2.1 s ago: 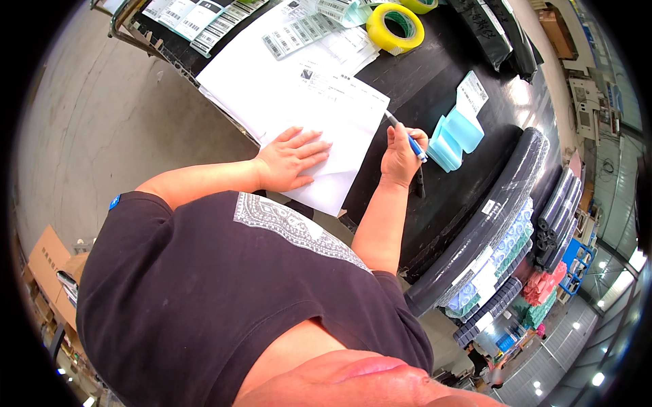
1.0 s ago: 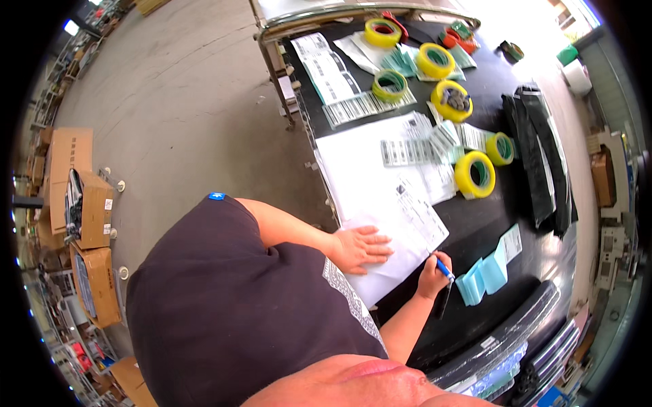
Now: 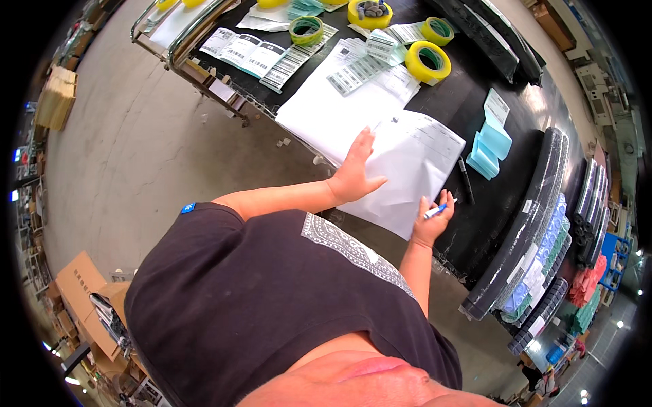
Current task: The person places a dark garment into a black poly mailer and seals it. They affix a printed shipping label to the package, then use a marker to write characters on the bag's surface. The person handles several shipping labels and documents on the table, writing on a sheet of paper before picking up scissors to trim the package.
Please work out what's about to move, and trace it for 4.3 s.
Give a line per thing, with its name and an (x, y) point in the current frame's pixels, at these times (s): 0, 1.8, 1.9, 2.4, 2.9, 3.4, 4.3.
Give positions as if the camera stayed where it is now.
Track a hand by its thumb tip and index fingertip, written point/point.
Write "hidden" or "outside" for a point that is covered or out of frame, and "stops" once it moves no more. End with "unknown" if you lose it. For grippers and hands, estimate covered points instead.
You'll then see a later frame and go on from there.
blue and white pen: (437, 211) hidden (193, 16) (399, 64) (395, 66) (439, 54) (202, 8)
creased printed paper sheet: (405, 171) (189, 33) (193, 29) (180, 17) stops
printed paper sheet: (336, 104) (336, 104) (336, 104) (336, 104) (344, 117) (337, 135) (147, 32)
barcode label strip with blue backing: (384, 48) (384, 48) (384, 48) (384, 48) (382, 55) (411, 50) (384, 47)
left hand: (381, 180)/(372, 135) (175, 20)/(176, 9) (177, 12)/(178, 3) (283, 58)/(300, 44) (339, 81)/(350, 63) (320, 107)/(342, 87) (135, 18)/(146, 6)
right hand: (424, 199)/(449, 194) (199, 17)/(194, 11) (198, 14)/(193, 5) (391, 58)/(402, 47) (386, 68)/(397, 48) (418, 57)/(436, 45) (196, 12)/(196, 2)

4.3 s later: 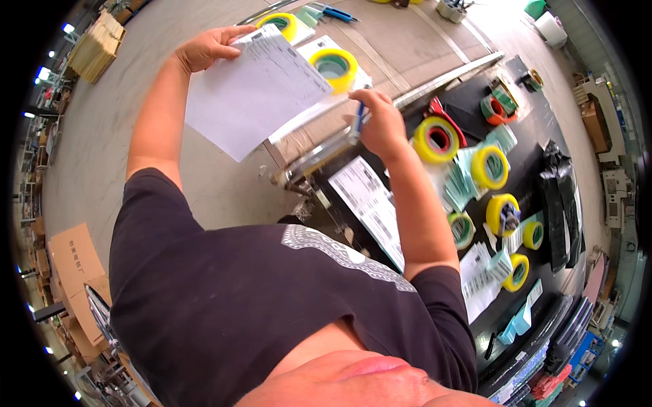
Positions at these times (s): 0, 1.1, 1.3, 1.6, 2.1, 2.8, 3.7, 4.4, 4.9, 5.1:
blue and white pen: (360, 119) (308, 106) (324, 101) (448, 278) (463, 355) (454, 321) (511, 308) (493, 384) (507, 275) (506, 271)
printed paper sheet: (255, 94) (294, 97) (301, 91) (312, 93) stops
yellow tape roll: (332, 70) (322, 82) (324, 78) stops
yellow tape roll: (515, 273) (515, 273) (515, 273) (515, 273) (515, 273) (515, 273) (515, 273) (515, 273) (525, 283) (524, 280)
left hand: (237, 56)/(256, 33) (308, 49)/(314, 33) (319, 39)/(326, 24) (416, 116)/(435, 97) (476, 273)/(476, 249) (511, 230)/(510, 225) (484, 241)/(479, 225) (497, 231)/(494, 229) (488, 252)/(484, 229) (489, 254)/(487, 233)
right hand: (347, 118)/(353, 97) (316, 104)/(308, 91) (326, 106)/(331, 88) (441, 260)/(465, 263) (459, 345)/(470, 347) (446, 317)/(461, 313) (505, 303)/(520, 304) (498, 377)/(500, 387) (500, 274)/(515, 268) (500, 274)/(510, 266)

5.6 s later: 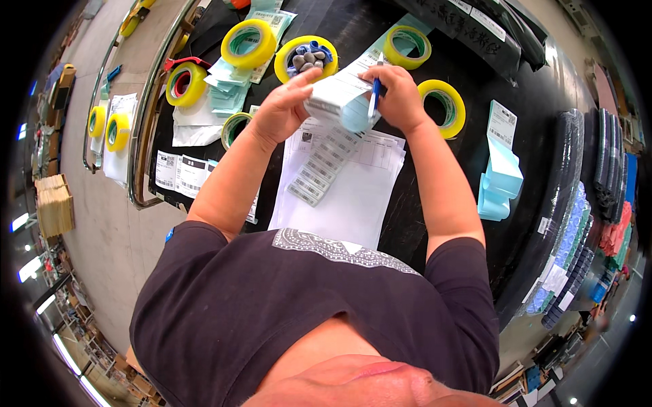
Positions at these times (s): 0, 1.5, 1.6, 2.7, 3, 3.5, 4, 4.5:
blue and white pen: (375, 92) (399, 33) (400, 32) (400, 51) (394, 66) (371, 46) (375, 41) (378, 38)
barcode label strip with blue backing: (341, 100) (345, 61) (346, 61) (346, 71) (349, 96) (326, 60) (330, 57) (331, 59)
left hand: (306, 85)/(323, 71) (324, 35)/(313, 25) (324, 35)/(312, 25) (322, 71)/(308, 36) (323, 116)/(312, 76) (285, 40)/(284, 33) (295, 38)/(290, 31) (296, 37)/(292, 30)
right hand: (367, 90)/(368, 76) (388, 42)/(383, 33) (388, 41)/(383, 33) (384, 58)/(389, 38) (382, 71)/(385, 51) (368, 49)/(364, 34) (371, 49)/(369, 35) (372, 49)/(371, 33)

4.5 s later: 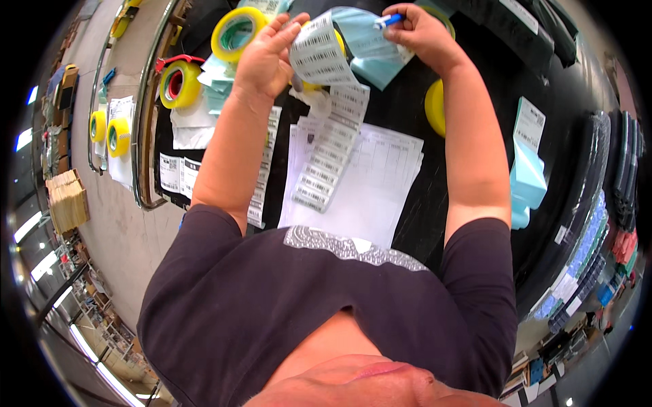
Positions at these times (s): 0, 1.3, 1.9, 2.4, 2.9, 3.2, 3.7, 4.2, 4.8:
blue and white pen: (390, 20) (392, 24) (403, 18) (402, 20) (465, 74) (480, 99) (463, 111) (455, 103) (456, 106)
yellow tape roll: (440, 107) (440, 107) (440, 107) (440, 107) (440, 107) (459, 113) (460, 112) (469, 115) (462, 112)
barcode label strip with blue backing: (334, 49) (330, 58) (345, 57) (347, 51) (337, 113) stops
left hand: (291, 25)/(288, 16) (293, 43)/(287, 26) (311, 62)/(300, 37) (305, 43)/(298, 18) (301, 77)/(290, 44) (311, 84)/(298, 52) (309, 101)/(298, 71) (307, 97)/(299, 70) (321, 125)/(309, 93)
right hand: (384, 34)/(382, 15) (384, 40)/(383, 18) (390, 32)/(395, 11) (389, 34)/(390, 14) (445, 73)/(463, 61) (462, 94)/(481, 86) (449, 105)/(466, 100) (441, 98)/(461, 98) (443, 101)/(461, 99)

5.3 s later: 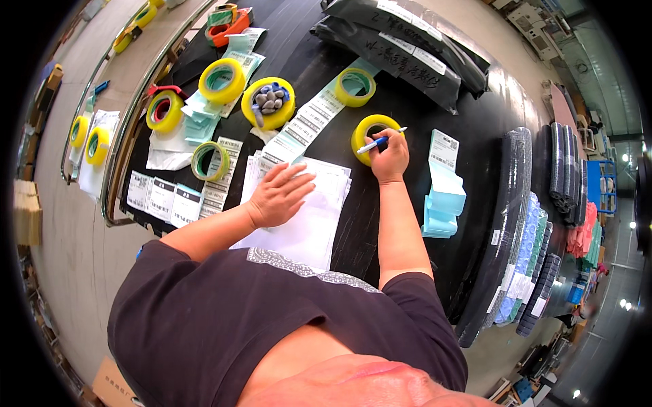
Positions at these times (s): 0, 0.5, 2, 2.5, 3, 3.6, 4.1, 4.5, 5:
blue and white pen: (379, 141) (382, 141) (487, 99) (487, 84) (509, 40) (521, 45) (482, 86) (474, 98) (496, 82)
black poly mailer package: (416, 31) (416, 31) (416, 31) (397, 27) (409, 11) (423, 8) (399, 26) (391, 41) (386, 44)
black poly mailer package with QR label: hidden hidden (454, 48) (454, 48) (454, 48) (454, 48) (454, 48) (454, 48) (415, 30)
left hand: (298, 197)/(308, 180) (309, 222)/(320, 205) (298, 222)/(309, 206) (294, 228)/(306, 214) (311, 180)/(329, 171) outside/(319, 2) (343, 4)/outside (342, 27)/(324, 21) outside
right hand: (368, 139)/(382, 134) (368, 139)/(384, 136) (473, 91)/(489, 96) (485, 73)/(483, 83) (500, 33)/(513, 46) (510, 27)/(524, 38) (476, 80)/(481, 86) (465, 89)/(477, 98) (484, 70)/(498, 87)

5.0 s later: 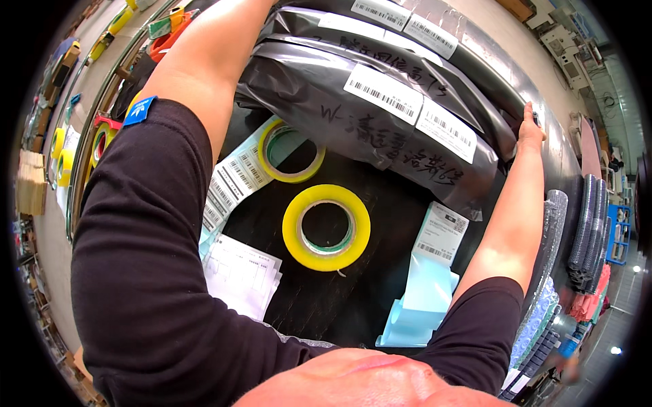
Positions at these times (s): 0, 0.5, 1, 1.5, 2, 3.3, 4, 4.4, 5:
blue and white pen: (536, 120) (572, 190) (590, 312) outside outside (370, 393) (360, 393) (353, 383) (347, 378)
black poly mailer package with QR label: (418, 26) (433, 14) hidden hidden outside outside outside outside outside
left hand: outside outside outside (186, 179)/(264, 128) (447, 315)/(453, 276) (361, 376)/(365, 367) (327, 387)/(324, 374) (325, 391)/(319, 379) (325, 391)/(319, 378)
right hand: (522, 101)/(536, 127) (565, 132)/(558, 125) (606, 292)/(602, 283) outside outside (367, 389)/(379, 387) (351, 386)/(354, 390) (350, 378)/(347, 381) (345, 374)/(344, 376)

